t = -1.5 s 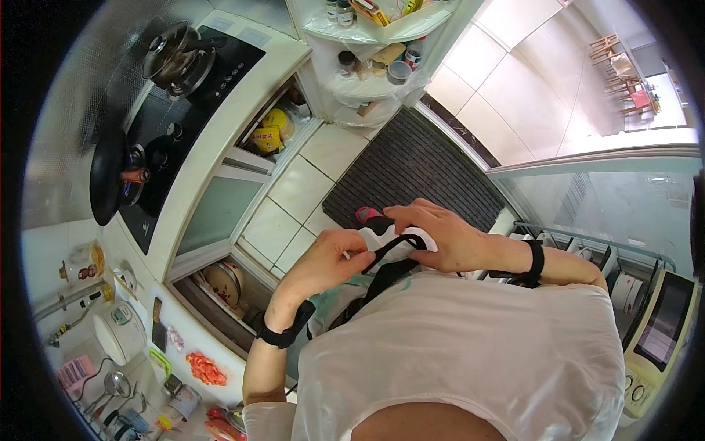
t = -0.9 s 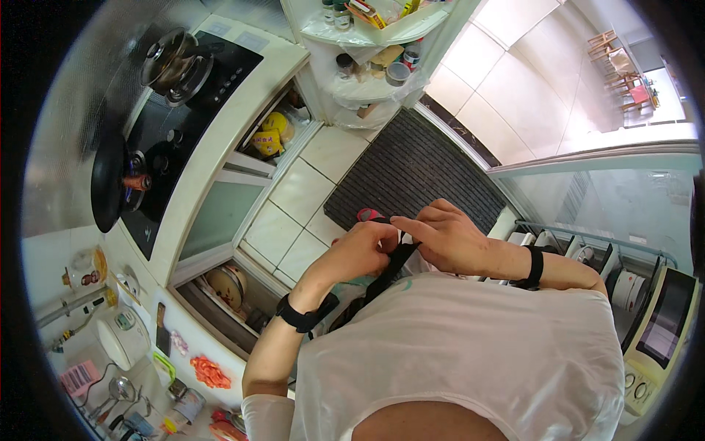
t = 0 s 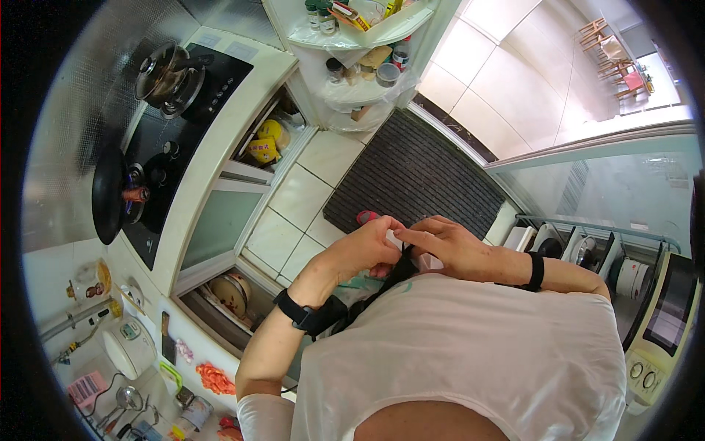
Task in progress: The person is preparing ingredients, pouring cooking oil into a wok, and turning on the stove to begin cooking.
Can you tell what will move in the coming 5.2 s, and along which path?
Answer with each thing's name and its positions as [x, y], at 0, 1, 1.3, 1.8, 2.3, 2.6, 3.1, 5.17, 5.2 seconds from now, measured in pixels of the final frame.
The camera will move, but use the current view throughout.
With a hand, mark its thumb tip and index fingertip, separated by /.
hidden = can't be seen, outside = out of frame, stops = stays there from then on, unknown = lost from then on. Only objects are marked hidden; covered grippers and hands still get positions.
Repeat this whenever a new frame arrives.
left hand: [402, 254]/[407, 237] [399, 239]/[397, 233] [403, 248]/[401, 245] [406, 252]/[404, 248] [411, 260]/[420, 227] [425, 255]/[437, 219] [414, 254]/[415, 246] [400, 245]/[405, 227] [400, 244]/[404, 227]
right hand: [425, 266]/[397, 238] [423, 264]/[392, 239] [425, 260]/[401, 241] [466, 272]/[434, 249] [447, 244]/[430, 222] [455, 251]/[434, 233] [429, 273]/[414, 263] [426, 247]/[420, 235] [425, 249]/[419, 238]

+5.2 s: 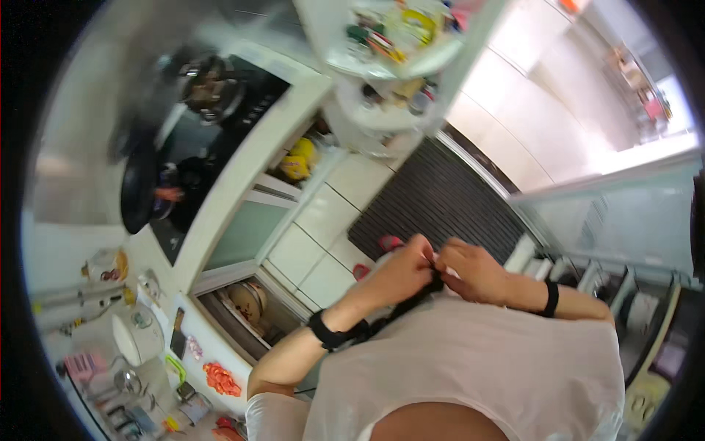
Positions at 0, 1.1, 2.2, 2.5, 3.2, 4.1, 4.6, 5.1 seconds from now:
left hand: [422, 270]/[428, 255] [417, 283]/[418, 261] [409, 277]/[418, 251] [414, 278]/[421, 252] [409, 276]/[416, 242] [411, 270]/[418, 261] stops
right hand: [446, 276]/[441, 265] [435, 273]/[427, 257] [433, 276]/[425, 258] [436, 276]/[417, 254] [422, 274]/[396, 259] [419, 272]/[411, 255] [418, 268]/[411, 256] [425, 266]/[417, 247]

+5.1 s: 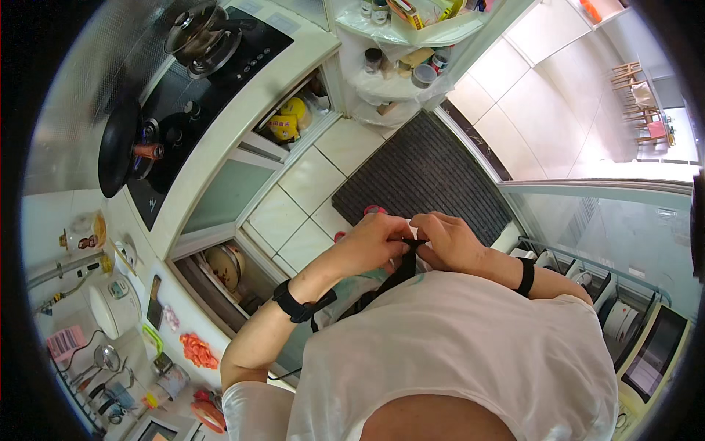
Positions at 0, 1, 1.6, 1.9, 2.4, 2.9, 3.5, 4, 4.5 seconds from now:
left hand: [407, 249]/[414, 245] [399, 228]/[406, 211] [225, 236]/[229, 225] [189, 300]/[193, 290] [183, 335]/[185, 325] [191, 311]/[195, 303] [167, 198]/[184, 190] [158, 189]/[175, 177] [156, 160]/[169, 149]
right hand: [422, 246]/[417, 224] [465, 205]/[461, 183] [301, 106]/[301, 94] [244, 177]/[254, 167] [269, 155]/[270, 144] [279, 141]/[273, 125] [185, 133]/[204, 138] [163, 142]/[181, 154] [159, 156]/[165, 162]

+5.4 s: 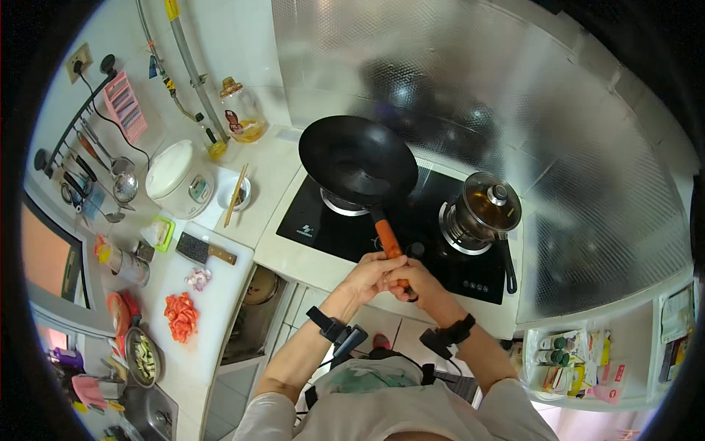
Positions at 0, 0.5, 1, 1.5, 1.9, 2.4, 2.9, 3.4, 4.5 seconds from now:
black wok with wooden handle: [358, 160] [363, 174] [363, 157] [351, 166] [350, 168] [349, 171] [353, 160] [348, 166] [320, 168]
left hand: [403, 257]/[406, 262] [420, 257]/[433, 261] [407, 274]/[411, 273] [392, 260]/[397, 266] [390, 251]/[396, 261] [387, 257]/[395, 265] [393, 250]/[402, 258] [384, 259]/[389, 267] [230, 279]/[245, 271]
right hand: [391, 275]/[391, 273] [414, 277]/[413, 276] [395, 288]/[393, 276] [383, 278]/[382, 277] [382, 268]/[383, 270] [380, 275]/[381, 277] [383, 264]/[384, 266] [397, 245]/[394, 251] unknown

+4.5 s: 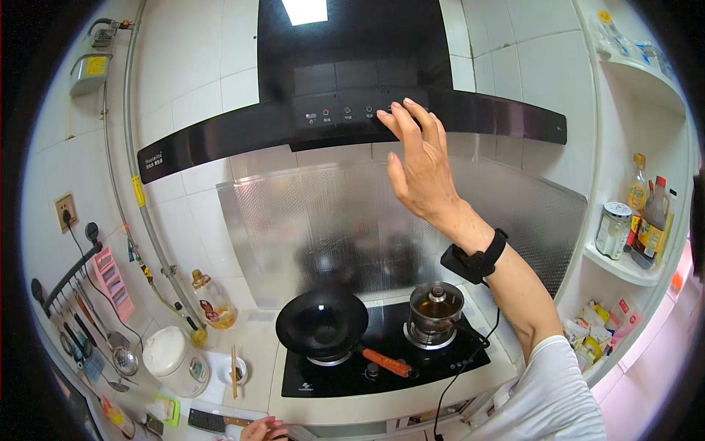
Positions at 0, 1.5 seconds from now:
right hand: [397, 155]/[396, 108] [372, 142]/[365, 97]

